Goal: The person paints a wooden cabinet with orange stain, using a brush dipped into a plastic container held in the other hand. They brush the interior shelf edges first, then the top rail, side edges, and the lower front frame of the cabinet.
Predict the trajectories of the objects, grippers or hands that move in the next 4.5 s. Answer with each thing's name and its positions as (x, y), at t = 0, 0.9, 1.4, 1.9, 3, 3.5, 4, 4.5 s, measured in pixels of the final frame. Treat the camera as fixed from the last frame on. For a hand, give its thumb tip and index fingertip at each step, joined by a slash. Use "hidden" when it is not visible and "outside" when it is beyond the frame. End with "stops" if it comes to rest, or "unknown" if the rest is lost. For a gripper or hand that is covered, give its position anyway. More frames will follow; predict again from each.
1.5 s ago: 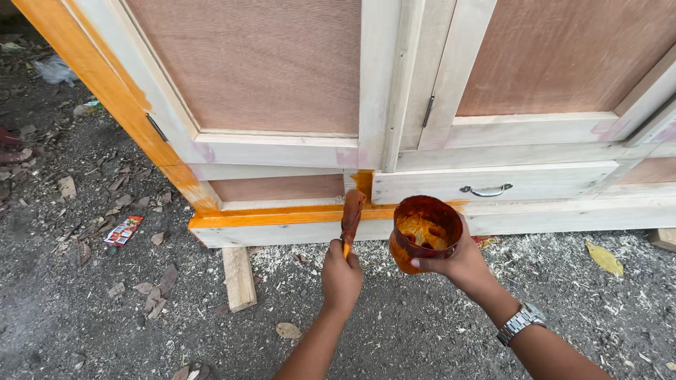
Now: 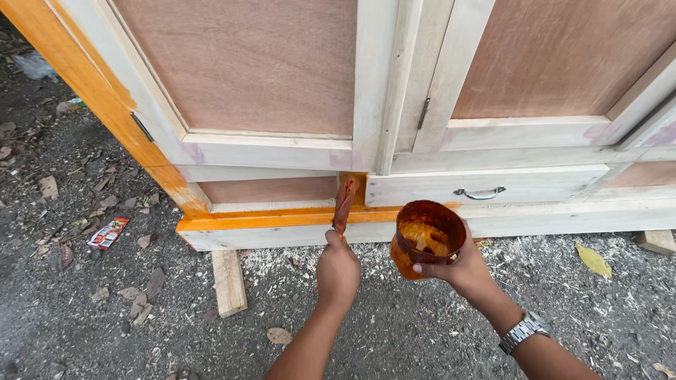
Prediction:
orange-stained paint brush: (343, 207) (325, 222) (342, 227) (330, 203) (325, 203) (332, 223) (338, 224) (340, 224)
cut plastic stain container: (428, 239) (419, 241) (419, 242) (418, 240) (421, 236) (411, 235) (407, 235) (403, 235)
left hand: (343, 244)/(335, 242) (326, 253)/(318, 250) (342, 257)/(335, 255) (328, 232)/(319, 231) (309, 228)/(301, 228) (312, 252)/(309, 244) (317, 252)/(315, 245) (317, 252)/(317, 244)
right hand: (414, 269)/(439, 216) (412, 275)/(433, 213) (410, 277)/(435, 216) (408, 275)/(434, 217) (406, 270)/(435, 215) (399, 268)/(423, 213) (396, 268)/(419, 215) (393, 268)/(416, 215)

